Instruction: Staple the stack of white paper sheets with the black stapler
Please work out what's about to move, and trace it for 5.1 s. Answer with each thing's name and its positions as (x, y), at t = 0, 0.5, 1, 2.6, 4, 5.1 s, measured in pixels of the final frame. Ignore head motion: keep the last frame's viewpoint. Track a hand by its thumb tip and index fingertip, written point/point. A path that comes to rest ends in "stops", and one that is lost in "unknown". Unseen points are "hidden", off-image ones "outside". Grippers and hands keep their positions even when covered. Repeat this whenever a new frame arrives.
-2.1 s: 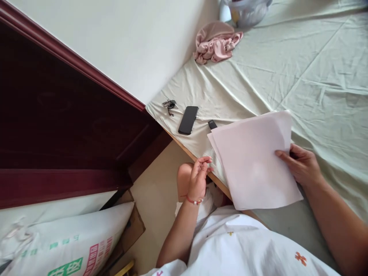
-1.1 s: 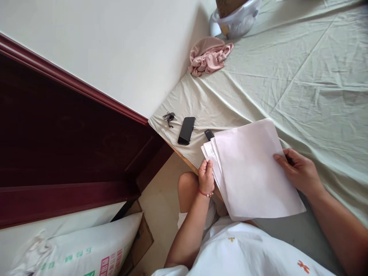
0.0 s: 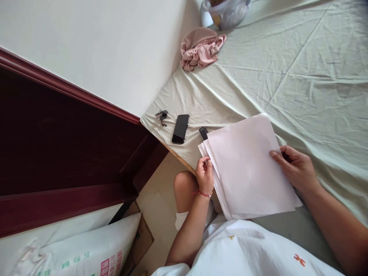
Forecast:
stack of white paper sheets: (250, 169) (250, 170) (247, 170) (238, 169) (243, 151) (242, 165)
left hand: (210, 160)/(211, 160) (213, 161)/(209, 166) (208, 160)/(208, 156) (204, 159)/(202, 154) (205, 169)/(202, 163) (208, 166)/(205, 177)
right hand: (270, 154)/(272, 157) (270, 153)/(270, 153) (267, 156)/(267, 156) (266, 160)/(264, 149) (262, 158)/(264, 152) (274, 142)/(291, 114)

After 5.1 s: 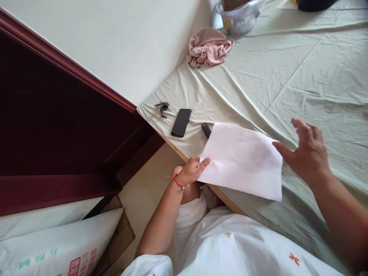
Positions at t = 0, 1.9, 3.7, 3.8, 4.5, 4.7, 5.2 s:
stack of white paper sheets: (243, 160) (255, 164) hidden (254, 163) (246, 152) (246, 151) (243, 158)
left hand: (211, 159)/(205, 170) (209, 148)/(216, 141) (196, 116)/(196, 117) (201, 116)/(201, 117) (214, 126)/(214, 133) (213, 131)/(214, 136) (213, 141)/(206, 147)
right hand: (272, 142)/(289, 120) (263, 137)/(265, 145) unknown

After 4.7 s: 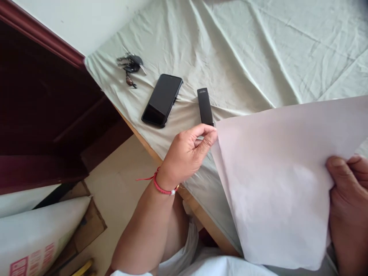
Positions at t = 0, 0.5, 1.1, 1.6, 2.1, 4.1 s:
stack of white paper sheets: (282, 182) (267, 189) (266, 190) (262, 190) (263, 193) (280, 155)
left hand: (225, 134)/(220, 140) (216, 148)/(201, 154) (216, 152)/(207, 151) (214, 144)/(200, 148) (221, 136)/(210, 149) unknown
right hand: (322, 158)/(324, 165) (300, 161)/(304, 159) (301, 159)/(301, 162) (303, 160)/(303, 160) (299, 164)/(300, 162) (351, 197)/(361, 191)

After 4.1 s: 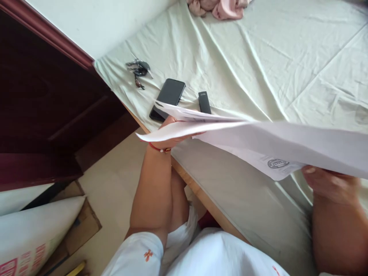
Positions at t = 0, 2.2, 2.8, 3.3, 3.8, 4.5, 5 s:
stack of white paper sheets: (262, 143) (270, 110) (260, 157) (258, 175) (258, 171) (256, 163) (254, 163)
right hand: (305, 167)/(312, 163) (280, 149)/(291, 137) (301, 154)/(346, 119) (273, 142)/(273, 142) (273, 138)/(273, 138) (275, 136)/(279, 136) (275, 136)/(277, 137)

